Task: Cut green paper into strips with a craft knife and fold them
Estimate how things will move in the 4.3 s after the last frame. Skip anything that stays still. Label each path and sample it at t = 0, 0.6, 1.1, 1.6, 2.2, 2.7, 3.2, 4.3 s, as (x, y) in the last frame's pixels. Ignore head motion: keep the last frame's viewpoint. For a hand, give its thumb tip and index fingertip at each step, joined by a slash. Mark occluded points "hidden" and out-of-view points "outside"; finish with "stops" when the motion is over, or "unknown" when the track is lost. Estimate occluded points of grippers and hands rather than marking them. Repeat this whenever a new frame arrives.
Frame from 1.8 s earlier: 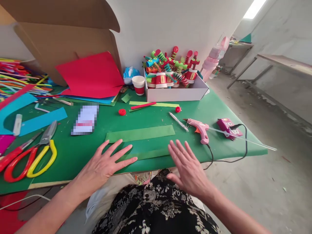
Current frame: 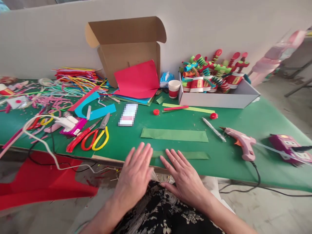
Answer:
folded green paper strip: (168, 155) (169, 156) (193, 163) (191, 162) (185, 161) (198, 162) stops
red craft knife: (81, 136) (81, 136) (81, 136) (81, 136) (81, 136) (81, 136) (80, 136) (135, 151)
left hand: (145, 167)/(151, 148) (141, 171)/(143, 154) (158, 172)/(161, 156) (160, 169)/(163, 155) (151, 155)/(158, 157) (130, 150)/(139, 143) (70, 137)/(72, 136) (128, 154)/(136, 146)
right hand: (160, 182)/(159, 156) (191, 177)/(189, 156) (158, 188)/(163, 154) (182, 187)/(186, 158) (207, 184)/(220, 161) (160, 179)/(161, 151) (160, 178)/(157, 154) (169, 149)/(174, 133)

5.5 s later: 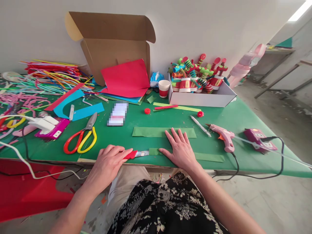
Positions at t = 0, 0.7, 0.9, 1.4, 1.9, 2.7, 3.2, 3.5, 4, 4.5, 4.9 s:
folded green paper strip: (188, 155) (187, 155) (187, 155) (188, 155) (188, 155) (188, 155) (184, 155) (174, 153) stops
red craft knife: (131, 155) (131, 153) (131, 154) (131, 155) (135, 154) (139, 155) (134, 156) (125, 156) (126, 155) (128, 156) (131, 157)
left hand: (124, 156)/(133, 149) (124, 155)/(132, 148) (125, 155)/(133, 148) (125, 155)/(134, 149) (128, 156)/(137, 149) (131, 156)/(140, 150) (127, 157)/(135, 150) (118, 158)/(126, 150) (120, 157)/(128, 150) (123, 156)/(131, 150) (124, 157)/(133, 151)
right hand: (159, 149)/(165, 131) (159, 149)/(150, 146) (158, 149)/(150, 146) (159, 149)/(150, 147) (159, 149)/(149, 146) (159, 149)/(149, 146) (153, 148)/(144, 146) (146, 148)/(138, 143) (163, 150)/(152, 146) unknown

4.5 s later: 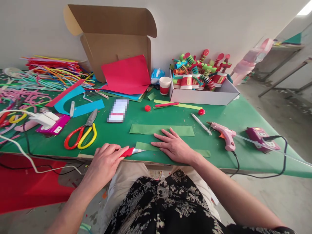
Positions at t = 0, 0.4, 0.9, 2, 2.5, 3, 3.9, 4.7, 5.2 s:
red craft knife: (127, 152) (130, 153) (130, 151) (134, 152) (137, 152) (133, 152) (136, 153) (141, 153) (143, 154)
left hand: (122, 153)/(130, 146) (124, 153)/(132, 148) (124, 152)/(131, 146) (128, 153)/(136, 147) (130, 153)/(137, 149) (126, 153)/(135, 148) (130, 153)/(138, 148) (135, 154)/(143, 149) (136, 155)/(145, 150)

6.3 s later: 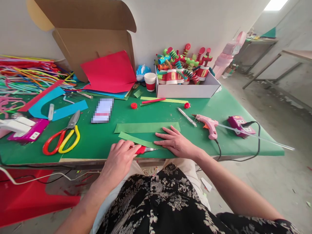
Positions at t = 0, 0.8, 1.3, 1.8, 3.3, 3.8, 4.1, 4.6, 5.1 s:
folded green paper strip: (154, 146) (140, 144) (141, 144) (142, 143) (147, 149) (145, 141) stops
red craft knife: (140, 150) (128, 150) (126, 150) (131, 149) (136, 154) (135, 145) (135, 147) (136, 149) (142, 149)
left hand: (132, 152)/(140, 148) (122, 152)/(130, 146) (119, 151)/(128, 145) (123, 152)/(132, 145) (130, 154)/(139, 149) (129, 146)/(137, 141) (128, 149)/(136, 143) (129, 149)/(139, 144) (134, 150)/(144, 145)
right hand: (164, 145)/(153, 143) (150, 144)/(140, 142) (159, 146)/(149, 143) (159, 146)/(149, 143) (166, 146)/(158, 146) (162, 144)/(154, 145) stops

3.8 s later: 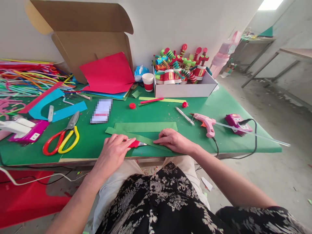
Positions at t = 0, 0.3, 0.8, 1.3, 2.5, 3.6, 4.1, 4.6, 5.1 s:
red craft knife: (134, 144) (134, 145) (134, 147) (142, 146) (149, 150) (148, 159) (90, 145) (24, 128) (24, 128)
left hand: (128, 145)/(136, 140) (126, 147)/(135, 142) (128, 148)/(138, 143) (133, 149)/(142, 144) (138, 151)/(146, 146) (134, 157)/(144, 152) unknown
right hand: (161, 142)/(153, 143) (160, 143)/(152, 142) (160, 142)/(152, 143) (160, 142)/(152, 143) (166, 145)/(158, 145) (167, 145)/(158, 145) (168, 143)/(160, 140) (165, 134)/(159, 130) (157, 131)/(159, 126)

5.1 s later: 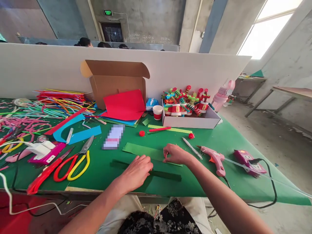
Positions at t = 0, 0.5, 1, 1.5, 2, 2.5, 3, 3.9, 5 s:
folded green paper strip: (147, 172) (146, 171) (144, 173) (144, 172) (143, 172) (145, 171) (144, 172) (148, 165) (156, 165)
wide green paper strip: (151, 153) (149, 154) (162, 145) (203, 131) stops
red bottle cap: (191, 136) (191, 136) (191, 136) (191, 136) (197, 132) (230, 127) (217, 127) stops
left hand: (145, 171)/(148, 174) (147, 170)/(149, 175) (148, 170)/(149, 178) (148, 170)/(150, 178) (148, 170)/(150, 178) (150, 169)/(152, 176) (150, 170)/(152, 175) (152, 163)/(152, 171) (136, 155)/(137, 158)
right hand: (163, 163)/(165, 157) (164, 161)/(163, 154) (173, 143)/(170, 139) (207, 130)/(204, 127) (195, 135)/(192, 131) (226, 128)/(225, 125) (230, 125)/(227, 120) (217, 167)/(219, 173) (179, 166)/(178, 170)

